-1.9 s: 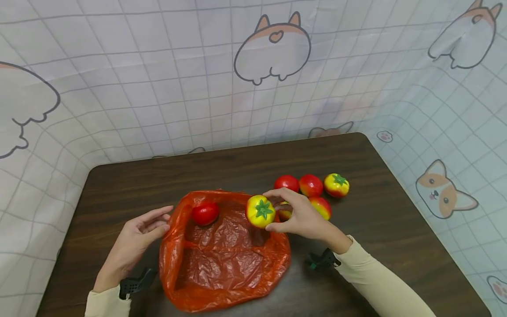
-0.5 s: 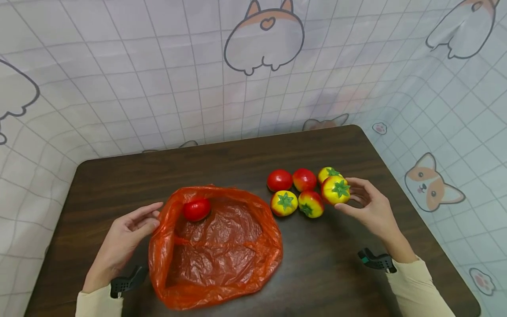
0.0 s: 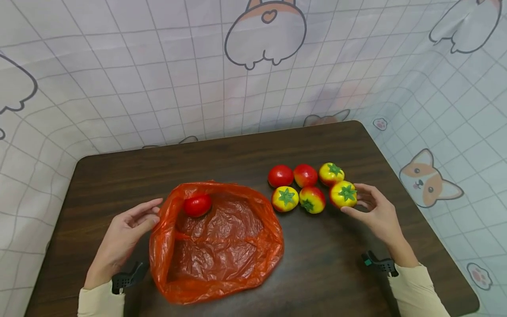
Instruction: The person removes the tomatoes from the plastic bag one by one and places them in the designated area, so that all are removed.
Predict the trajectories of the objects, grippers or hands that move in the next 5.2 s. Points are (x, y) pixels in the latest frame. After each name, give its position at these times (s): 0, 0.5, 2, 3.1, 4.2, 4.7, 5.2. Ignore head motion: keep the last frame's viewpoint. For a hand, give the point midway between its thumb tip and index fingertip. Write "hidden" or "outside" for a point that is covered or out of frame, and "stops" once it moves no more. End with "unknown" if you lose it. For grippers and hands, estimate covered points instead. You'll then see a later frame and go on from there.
red tomato: (197, 205) (197, 205) (197, 205) (194, 203) (211, 204) (260, 199) (290, 220)
left hand: (164, 207) (165, 205) (164, 205) (163, 205) (159, 205) (156, 202) (150, 204)
right hand: (343, 195) (342, 200) (248, 184) (190, 200) (212, 202) (261, 198) (289, 216)

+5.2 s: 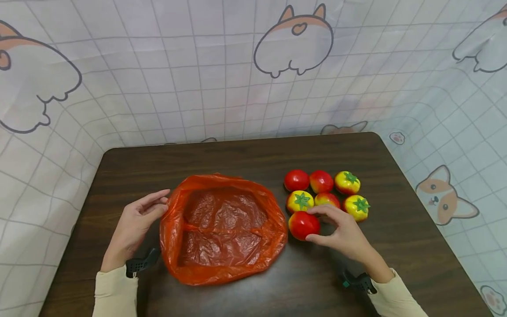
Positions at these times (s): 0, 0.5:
right hand: (304, 222) (300, 232)

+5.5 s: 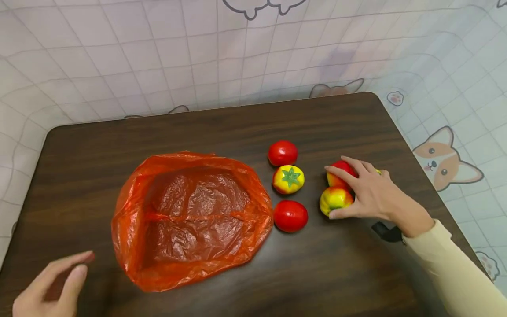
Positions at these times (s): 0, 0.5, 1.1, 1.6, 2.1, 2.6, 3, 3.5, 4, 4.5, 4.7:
red tomato with yellow patch: hidden (358, 176) (377, 167) (368, 167) (236, 179) (156, 169) stops
yellow-red tomato with green stem: hidden (346, 199) (390, 187) (383, 182) (243, 215) (191, 210) stops
red tomato: hidden hidden (379, 201) (366, 204) (257, 206) (140, 209) stops

